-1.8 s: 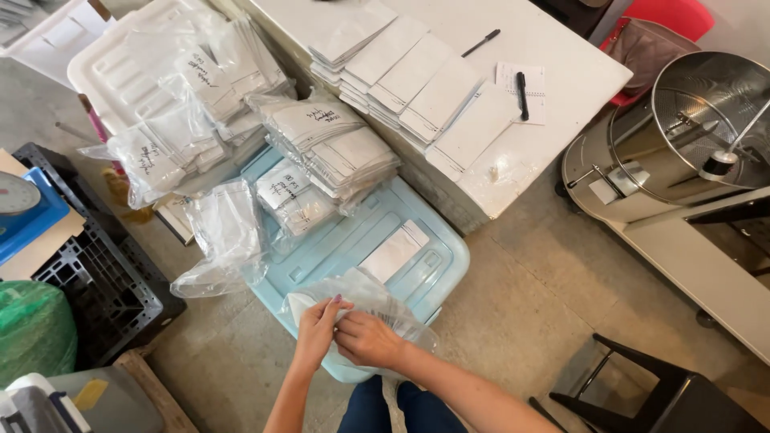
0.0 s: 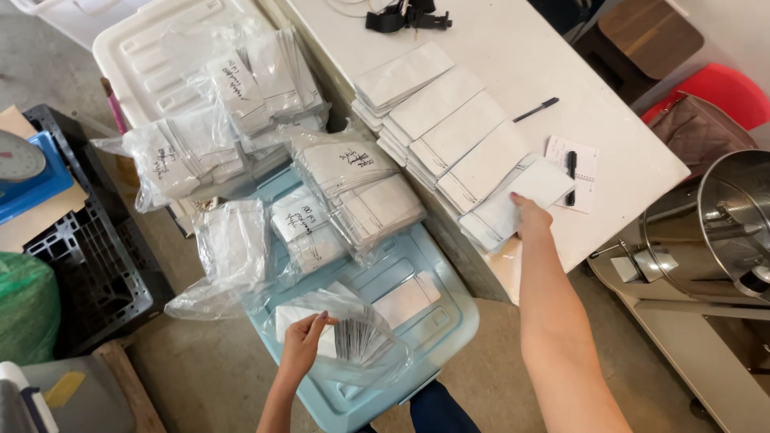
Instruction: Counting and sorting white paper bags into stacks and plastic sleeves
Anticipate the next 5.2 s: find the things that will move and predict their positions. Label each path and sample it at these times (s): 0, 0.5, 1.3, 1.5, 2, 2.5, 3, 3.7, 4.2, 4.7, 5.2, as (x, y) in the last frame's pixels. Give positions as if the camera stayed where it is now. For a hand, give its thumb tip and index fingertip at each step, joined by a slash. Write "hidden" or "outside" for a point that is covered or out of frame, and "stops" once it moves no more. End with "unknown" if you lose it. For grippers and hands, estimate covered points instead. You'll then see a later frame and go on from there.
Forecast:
clear plastic sleeve of paper bags: (343, 333) (331, 338) (308, 339) (304, 338) (313, 341) (313, 343) (333, 336) (342, 344) (342, 333) (345, 330) (342, 326)
stack of white paper bags: (517, 202) (433, 338) (352, 368) (362, 389) (370, 392) (368, 369) hidden hidden hidden hidden hidden
left hand: (323, 313)/(338, 322) (303, 305)/(316, 306) (304, 317)/(309, 316) (335, 330)/(337, 326) (367, 358)/(366, 356) (338, 334)/(345, 334) (348, 354)/(354, 355) (340, 379)/(343, 370) (359, 409)/(365, 416) (360, 408)/(362, 417) (349, 397)/(353, 406)
right hand: (511, 193)/(527, 210) (424, 343)/(433, 307) (341, 360)/(338, 340) (343, 376)/(340, 359) (348, 373)/(344, 352) (359, 375)/(359, 344) (346, 353)/(343, 334) (332, 344)/(356, 308) (339, 355)/(366, 308) (326, 330)/(343, 298) (335, 317)/(358, 293)

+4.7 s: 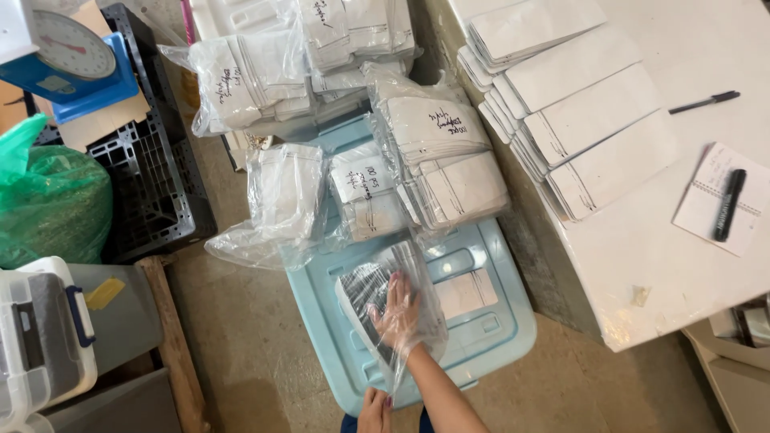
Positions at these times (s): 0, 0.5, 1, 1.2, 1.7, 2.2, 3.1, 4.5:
clear plastic sleeve of paper bags: (389, 307) (386, 302) (378, 308) (378, 308) (415, 326) (416, 323) (409, 325) (391, 315)
stack of white paper bags: (611, 165) (611, 165) (611, 165) (611, 165) (611, 165) (612, 162) (545, 358) (417, 406)
left hand: (388, 394)/(388, 402) (379, 378)/(381, 390) (370, 377)/(376, 388) (377, 368)/(381, 385) (369, 321)/(381, 330) (394, 321)/(384, 328) (391, 322)/(379, 317) (382, 364)/(378, 362)
right hand: (369, 303)/(394, 272) (381, 292)/(412, 271) (375, 316)/(402, 288) (382, 355)/(415, 323) (407, 347)/(413, 322) (613, 147)/(644, 189) (534, 360)/(549, 319) (415, 381)/(420, 362)

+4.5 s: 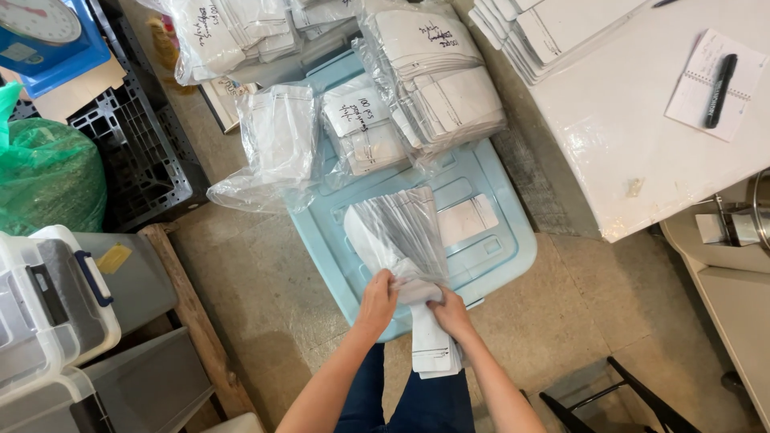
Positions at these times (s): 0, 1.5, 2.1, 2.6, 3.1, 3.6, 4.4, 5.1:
clear plastic sleeve of paper bags: (399, 241) (399, 239) (398, 246) (392, 247) (391, 241) (389, 248) (365, 242) (343, 256)
stack of white paper bags: (431, 322) (428, 329) (419, 316) (399, 293) hidden hidden hidden hidden
left hand: (394, 286)/(391, 284) (404, 285)/(392, 286) (414, 308)/(409, 313) (406, 290)/(387, 304) (388, 291)/(381, 292) (382, 248)/(361, 256) (363, 240)/(343, 211) (311, 221)/(319, 228)
right hand: (427, 302)/(430, 286) (422, 312)/(427, 294) (403, 295)/(406, 288) (406, 306)/(408, 300) (379, 304)/(385, 300) (423, 278)/(443, 260) (402, 240)/(416, 234) (389, 238)/(401, 234)

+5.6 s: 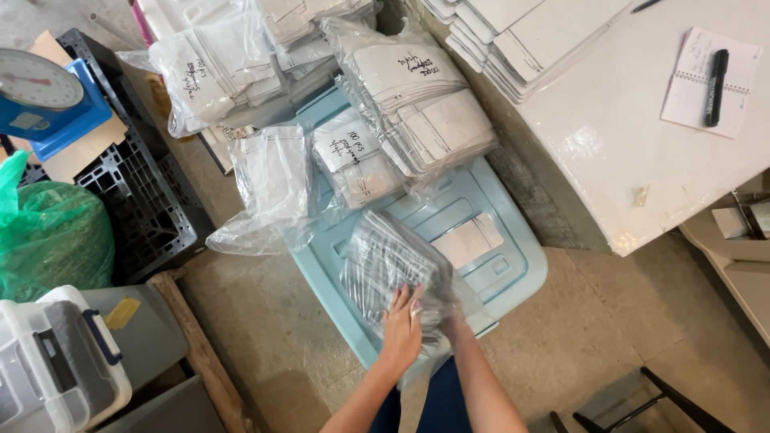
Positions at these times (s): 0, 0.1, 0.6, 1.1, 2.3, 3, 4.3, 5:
clear plastic sleeve of paper bags: (397, 277) (405, 282) (400, 274) (401, 273) (417, 271) (409, 278) (403, 275) (398, 274)
stack of white paper bags: (559, 36) (559, 36) (559, 36) (557, 29) (542, 242) (503, 350) (480, 323) (485, 319)
left hand: (420, 304)/(425, 286) (429, 299)/(434, 285) (434, 279)/(439, 273) (436, 274)/(436, 276) (478, 249)/(473, 233) (486, 298)/(472, 289) (447, 286)/(439, 289) (439, 291)/(432, 283)
right hand: (460, 281)/(439, 282) (468, 282)/(445, 284) (501, 209)/(496, 206) (547, 16)/(552, 56) (559, 266)/(539, 238) (501, 338)/(495, 320) (466, 322)/(458, 311) (471, 315)/(467, 310)

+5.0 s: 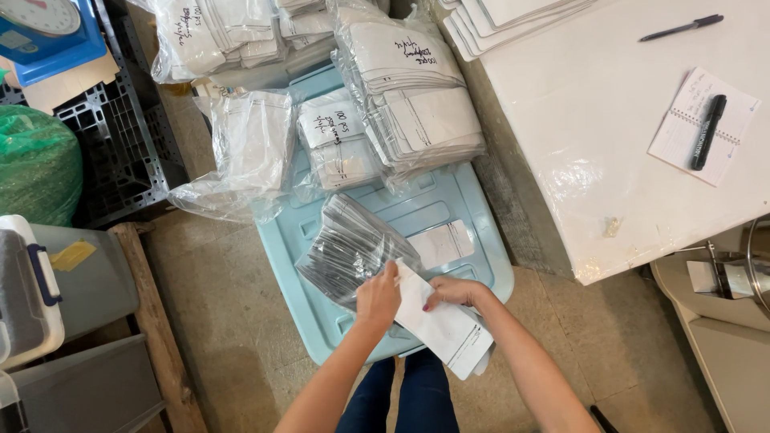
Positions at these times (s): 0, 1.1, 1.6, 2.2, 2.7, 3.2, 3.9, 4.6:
clear plastic sleeve of paper bags: (357, 255) (359, 258) (359, 250) (334, 269) (340, 233) (339, 235) (342, 237) (331, 230)
stack of white paper bags: (439, 319) (358, 262) (342, 253) hidden hidden hidden hidden hidden
stack of white paper bags: (517, 17) (517, 17) (517, 17) (517, 17) (517, 17) (517, 17) outside (563, 11)
left hand: (397, 282)/(392, 272) (402, 303)/(411, 298) (361, 268)/(372, 263) (299, 300)/(310, 307) (302, 286)/(319, 306) (311, 272)/(325, 292) (319, 272)/(330, 291) (348, 255)/(310, 236)
right hand: (424, 311)/(422, 306) (408, 296)/(403, 290) (397, 293)/(409, 275) (357, 227)/(376, 240) (353, 171)/(375, 190) (458, 65)/(450, 71) outside/(552, 21) (555, 15)/(563, 10)

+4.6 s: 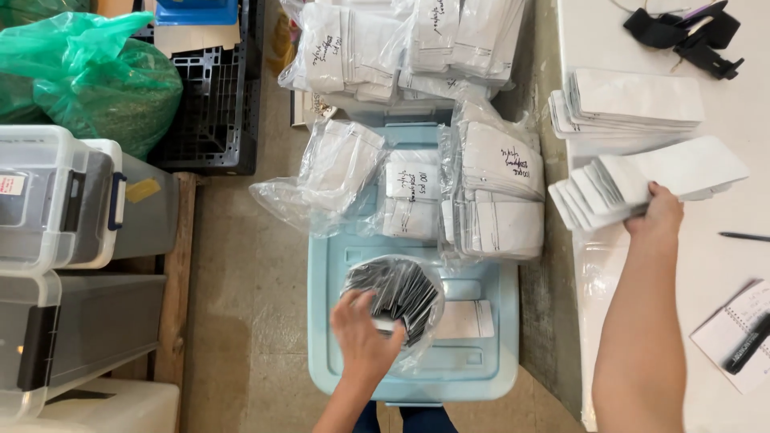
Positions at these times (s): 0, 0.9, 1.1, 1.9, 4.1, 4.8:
clear plastic sleeve of paper bags: (392, 303) (388, 302) (391, 299) (385, 291) (383, 271) (382, 275)
stack of white paper bags: (656, 180) (468, 366) (468, 365) (463, 371) (429, 342) (437, 342)
left hand: (391, 320)/(367, 292) (371, 299)/(368, 287) (371, 298)/(373, 296) (371, 296)/(371, 296) (402, 272)/(409, 279) (412, 281)/(400, 269)
right hand: (648, 184)/(657, 181) (467, 362)/(463, 322) (468, 357)/(463, 318) (462, 364)/(459, 326) (430, 337)/(430, 307) (430, 331)/(427, 303)

